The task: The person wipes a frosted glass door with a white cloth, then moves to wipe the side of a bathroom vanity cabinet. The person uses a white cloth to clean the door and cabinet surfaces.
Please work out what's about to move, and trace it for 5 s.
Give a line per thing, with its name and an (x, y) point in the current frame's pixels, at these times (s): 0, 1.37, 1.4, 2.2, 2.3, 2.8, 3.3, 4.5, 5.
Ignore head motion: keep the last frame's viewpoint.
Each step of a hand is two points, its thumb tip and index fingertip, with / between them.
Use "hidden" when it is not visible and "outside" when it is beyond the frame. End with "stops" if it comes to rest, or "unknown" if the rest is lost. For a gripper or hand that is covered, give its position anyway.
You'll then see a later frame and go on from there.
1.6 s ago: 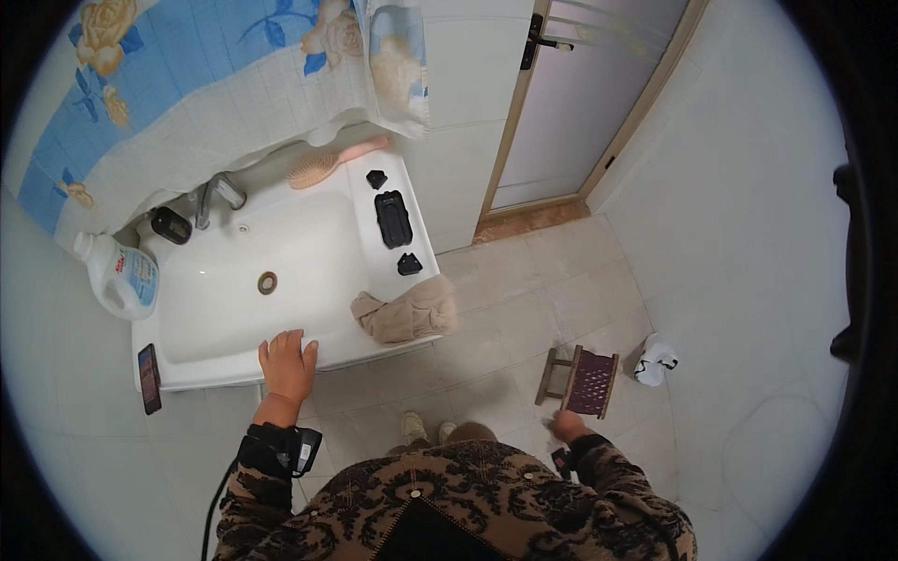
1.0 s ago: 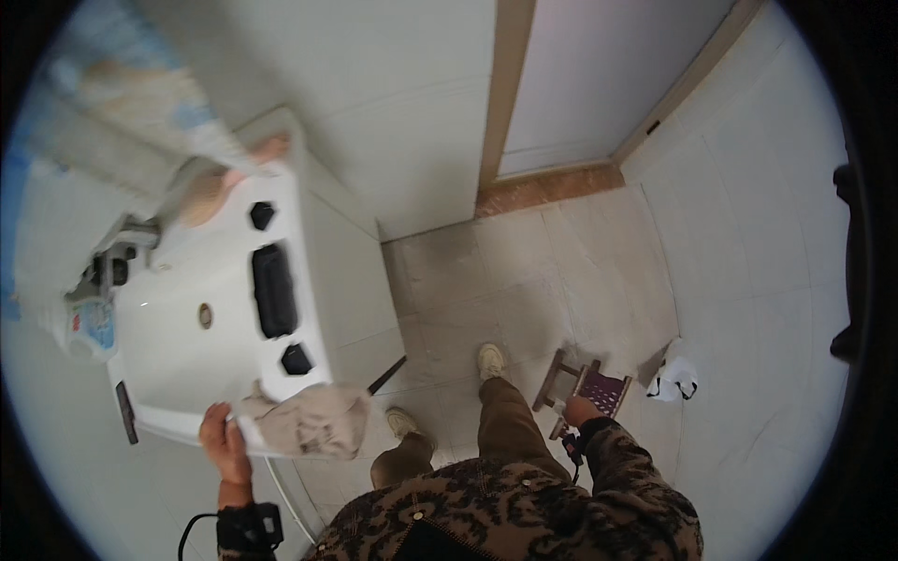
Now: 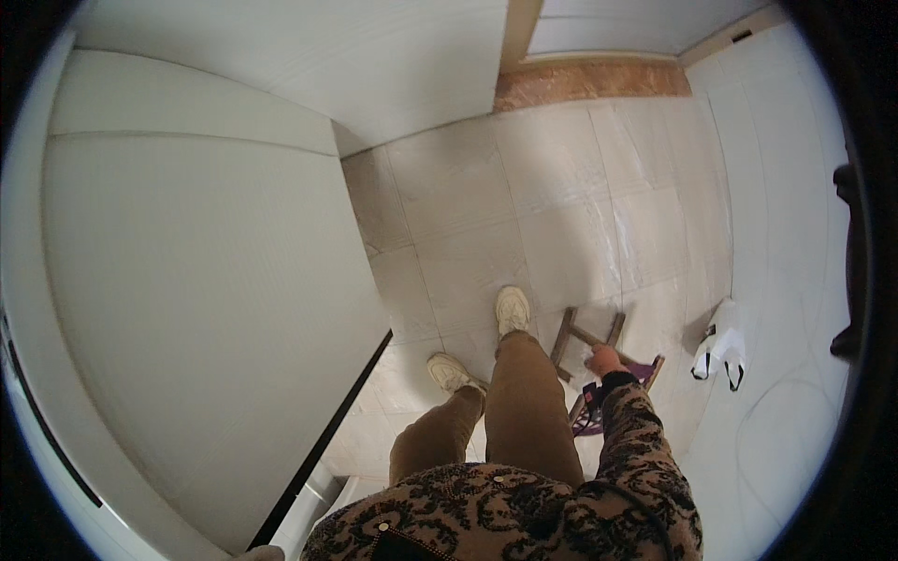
crumpled white cloth: hidden (366, 96) (341, 82) (215, 56) (263, 70) (355, 136) (328, 73) (127, 266) (153, 109)
left hand: (143, 510)/(148, 491) (127, 551)/(120, 499) (130, 553)/(124, 501) outside/(143, 525) (164, 552)/(140, 522) (148, 556)/(130, 524) (127, 558)/(117, 519) unknown
right hand: (583, 362)/(592, 355) (363, 60)/(368, 58) (335, 43)/(342, 41) (217, 42)/(213, 25) (265, 68)/(262, 55) (360, 133)/(361, 123) (324, 63)/(328, 58) (146, 282)/(134, 272) (145, 155)/(158, 131)

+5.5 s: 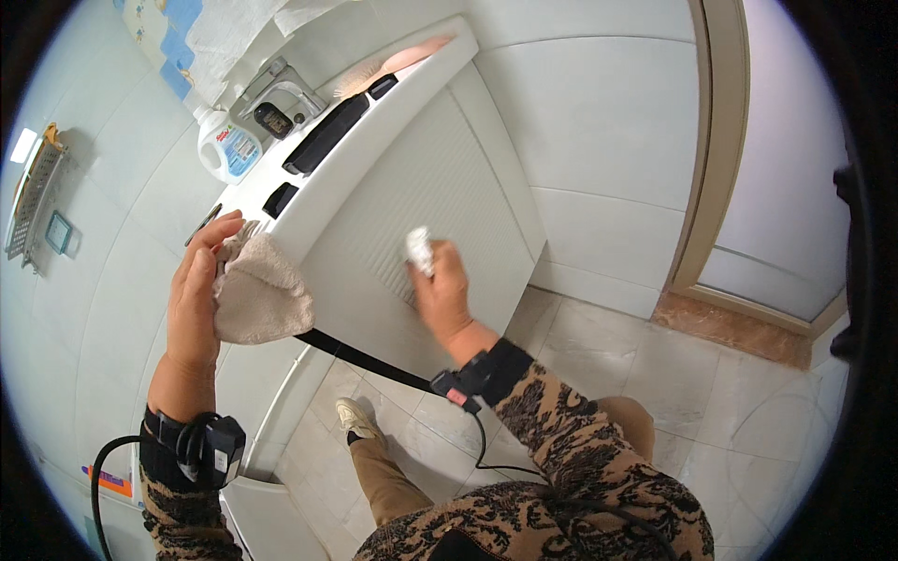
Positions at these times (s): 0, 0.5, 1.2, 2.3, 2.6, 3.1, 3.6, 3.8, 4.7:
crumpled white cloth: (420, 250) (500, 161) (445, 263) (423, 311) (497, 226) (481, 258) (484, 271) (511, 228) (466, 318)
left hand: (200, 243)/(237, 223) (180, 248)/(226, 220) (179, 254)/(224, 229) (189, 240)/(229, 223) (173, 252)/(216, 234) (186, 245)/(225, 223) (194, 247)/(230, 227) (174, 254)/(215, 231) (198, 242)/(233, 222)
right hand: (411, 262)/(426, 254) (486, 168)/(496, 169) (434, 275)/(447, 268) (421, 316)/(432, 311) (485, 234)/(495, 237) (469, 267)/(481, 271) (472, 283)/(481, 285) (500, 236)/(508, 239) (461, 321)/(471, 322)

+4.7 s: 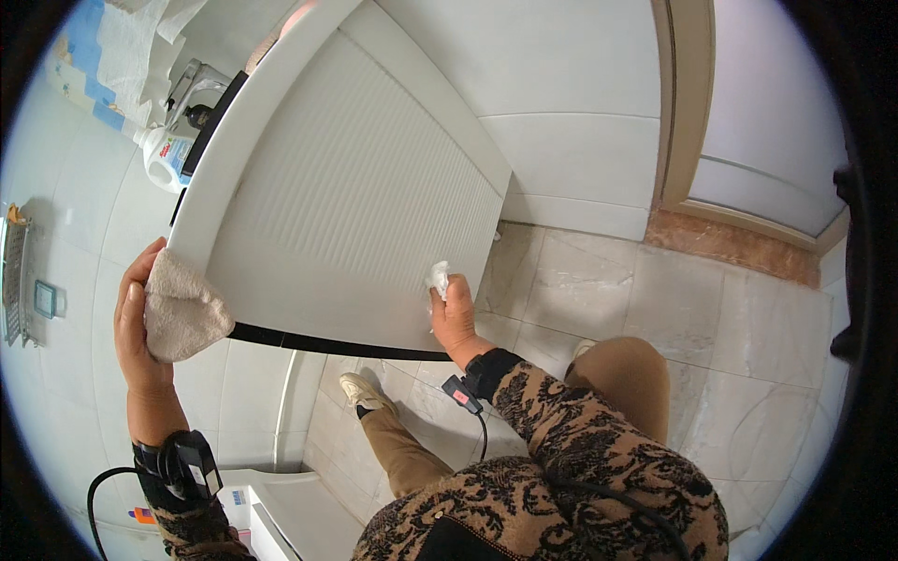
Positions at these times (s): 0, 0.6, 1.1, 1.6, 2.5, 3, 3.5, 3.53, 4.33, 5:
crumpled white cloth: (439, 279) (492, 171) (459, 275) (502, 190) (476, 291) (280, 225) (443, 302) (450, 302) (359, 284) (316, 368)
left hand: (128, 285)/(159, 251) (102, 311)/(127, 271) (129, 285)/(159, 251) (104, 319)/(121, 273) (161, 250)/(188, 226) (174, 245)/(194, 225) (153, 241)/(183, 220) (154, 240)/(184, 219) (155, 264)/(173, 229) (322, 370)/(318, 355)
right hand: (435, 283)/(446, 282) (482, 179)/(492, 180) (450, 282)/(460, 284) (492, 196)/(499, 198) (470, 283)/(475, 279) (291, 251)/(281, 235) (433, 304)/(444, 291) (440, 303)/(451, 293) (362, 265)/(349, 243) (311, 355)/(295, 342)

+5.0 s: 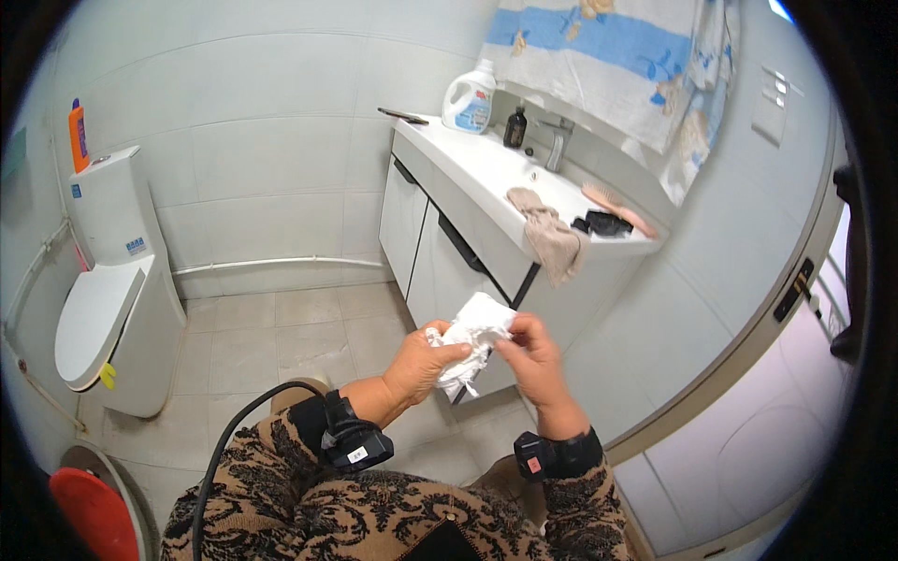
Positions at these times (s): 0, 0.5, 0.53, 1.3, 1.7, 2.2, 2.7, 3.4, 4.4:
crumpled white cloth: (470, 341) (435, 190) (438, 186) (429, 237) (380, 313) (387, 313) (387, 314) (391, 317) (395, 317)
left hand: (465, 346)/(461, 333) (431, 206)/(425, 201) (431, 200)/(426, 195) (431, 246)/(430, 232) (382, 309)/(379, 302) (387, 309)/(385, 301) (388, 310)/(386, 303) (391, 313)/(389, 304) (395, 312)/(394, 303)
right hand: (506, 338)/(510, 322) (552, 225)/(552, 221) (553, 226)/(553, 223) (554, 226)/(556, 222) (541, 262)/(536, 246) (469, 350)/(457, 356) (439, 389)/(423, 385) (452, 406)/(429, 401) (458, 367)/(452, 368)

